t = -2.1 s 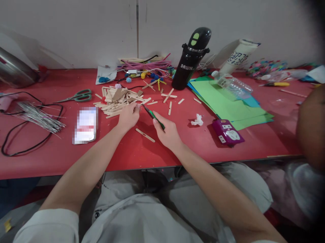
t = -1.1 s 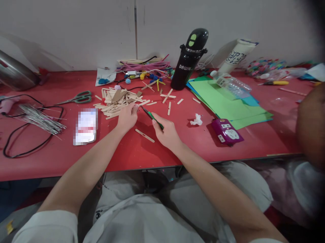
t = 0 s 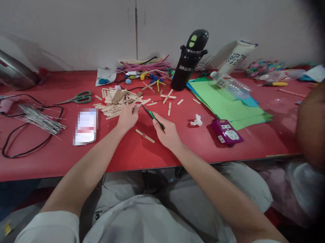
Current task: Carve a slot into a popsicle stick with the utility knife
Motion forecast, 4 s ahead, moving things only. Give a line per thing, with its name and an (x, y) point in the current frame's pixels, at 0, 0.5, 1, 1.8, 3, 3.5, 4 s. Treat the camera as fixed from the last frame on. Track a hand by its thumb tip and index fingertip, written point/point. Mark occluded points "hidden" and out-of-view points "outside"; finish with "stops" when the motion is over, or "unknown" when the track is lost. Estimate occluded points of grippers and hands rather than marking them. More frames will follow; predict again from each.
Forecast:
wooden popsicle stick: (143, 103) (143, 103) (142, 99) (144, 103) (143, 103) (141, 96) (144, 102)

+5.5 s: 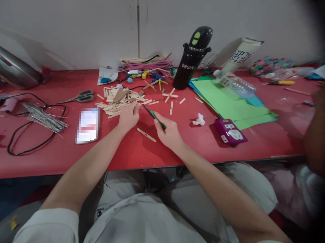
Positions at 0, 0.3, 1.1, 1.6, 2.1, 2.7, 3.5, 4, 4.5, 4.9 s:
green and black utility knife: (154, 117) (153, 118) (174, 120) (163, 121) stops
wooden popsicle stick: (145, 103) (144, 96) (151, 114) (153, 113) stops
left hand: (139, 105)/(138, 112) (136, 99)/(136, 107) (148, 113)/(142, 119) (147, 114)/(144, 120) stops
right hand: (156, 121)/(152, 112) (155, 121)/(150, 114) (178, 123)/(178, 126) (165, 125)/(160, 121) (164, 125)/(158, 114) (165, 126)/(158, 118) stops

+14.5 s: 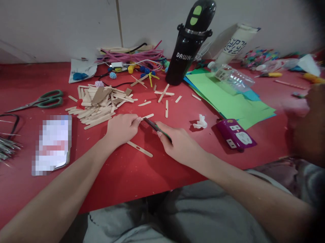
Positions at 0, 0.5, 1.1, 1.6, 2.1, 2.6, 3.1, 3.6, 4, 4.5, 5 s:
wooden popsicle stick: (145, 117) (145, 117) (145, 118) (145, 116) (143, 115) (144, 112) (139, 106) (141, 108) (142, 108) (142, 111) (143, 112)
left hand: (139, 118)/(135, 128) (139, 118)/(135, 128) (138, 118)/(133, 128) (138, 117)/(132, 126) (135, 116)/(131, 125) (139, 117)/(129, 126) (137, 114)/(129, 125) (139, 116)/(134, 126) (134, 113)/(130, 125) (135, 111)/(128, 124) (136, 117)/(129, 126)

